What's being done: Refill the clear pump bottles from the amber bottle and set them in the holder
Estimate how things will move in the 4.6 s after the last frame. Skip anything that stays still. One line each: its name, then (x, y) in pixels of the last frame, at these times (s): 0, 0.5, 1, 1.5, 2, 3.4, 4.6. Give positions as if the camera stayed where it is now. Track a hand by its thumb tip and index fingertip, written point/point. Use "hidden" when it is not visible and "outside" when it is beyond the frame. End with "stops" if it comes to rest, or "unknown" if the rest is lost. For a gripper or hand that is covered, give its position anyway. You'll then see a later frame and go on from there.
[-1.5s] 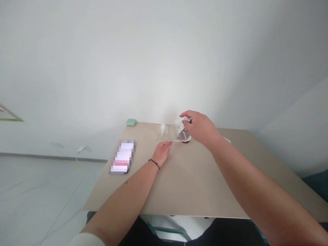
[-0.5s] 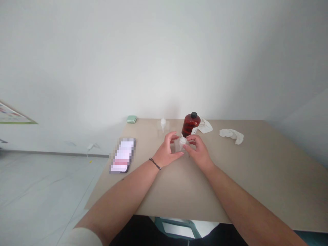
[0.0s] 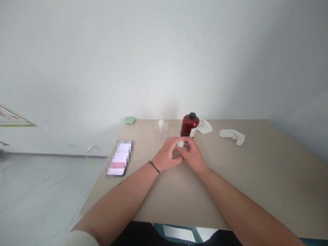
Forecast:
left hand: (180, 156)/(185, 139) (181, 157)/(187, 141) (184, 159)/(186, 141) stops

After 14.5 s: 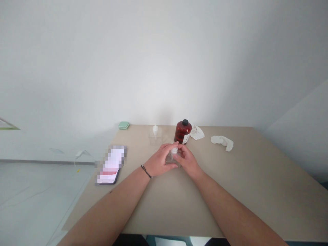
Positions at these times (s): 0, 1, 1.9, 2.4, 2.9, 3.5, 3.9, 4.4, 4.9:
white pump head with tube: (174, 150) (171, 151) (168, 150) (173, 148) (186, 149) (194, 154) (194, 154) (199, 154) (212, 134)
left hand: (176, 166)/(178, 144) (176, 167)/(165, 135) (175, 169)/(167, 138) (175, 169)/(168, 138) (174, 168)/(168, 139) stops
right hand: (173, 154)/(174, 149) (169, 154)/(173, 150) (170, 150)/(173, 150) (173, 149)/(177, 149) (184, 150)/(182, 144) (191, 153)/(191, 149) (191, 154)/(190, 150) (196, 153)/(196, 149) (208, 134)/(212, 133)

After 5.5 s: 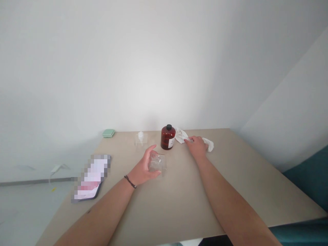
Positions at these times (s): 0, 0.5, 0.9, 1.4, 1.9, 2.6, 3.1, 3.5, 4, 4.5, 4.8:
amber bottle: (168, 138) (168, 138) (168, 138) (168, 138) (168, 138) (168, 138) (168, 138) (167, 138) (177, 144) (170, 187) (168, 182)
black bottle cap: (169, 127) (169, 127) (169, 127) (169, 127) (169, 127) (169, 127) (169, 127) (169, 126) (184, 133) (174, 171) (171, 170)
crumpled white tissue: (209, 143) (209, 143) (209, 143) (209, 143) (202, 142) (202, 147) (209, 158) stops
left hand: (160, 172)/(155, 146) (160, 171)/(155, 145) (160, 173)/(154, 145) (160, 173)/(152, 144) (159, 174)/(152, 145) (157, 177)/(151, 145) (157, 176)/(149, 145) (155, 173)/(149, 144) (157, 173)/(148, 144) (154, 164)/(145, 144) (159, 186)/(151, 164)
right hand: (186, 139)/(189, 139) (185, 143)/(188, 139) (182, 146)/(186, 139) (182, 145)/(186, 139) (200, 141)/(200, 137) (205, 146)/(205, 143) (197, 143)/(199, 135) (164, 133)/(171, 123) (173, 139)/(181, 129) (165, 186)/(168, 166) (162, 182)/(166, 165)

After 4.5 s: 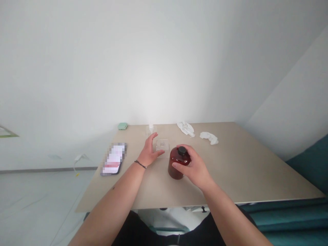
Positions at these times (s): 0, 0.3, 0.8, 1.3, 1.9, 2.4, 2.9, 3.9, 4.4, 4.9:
black bottle cap: (182, 150) (179, 151) (178, 149) (178, 149) (178, 149) (179, 148) (195, 131) (191, 143) stops
left hand: (164, 150)/(156, 133) (170, 163)/(162, 147) (186, 170)/(175, 149) (185, 170)/(175, 150) (185, 169)/(175, 151) (185, 169)/(175, 151) (184, 170)/(176, 152) (184, 170)/(175, 152) (184, 171)/(175, 152) (174, 165)/(170, 150)
right hand: (175, 163)/(177, 148) (172, 160)/(175, 148) (174, 150)/(176, 148) (178, 149)/(179, 146) (182, 150)/(181, 144) (179, 149)/(177, 146) (190, 132)/(196, 130) (191, 145)/(189, 142) (190, 145)/(188, 139) (189, 163)/(185, 142)

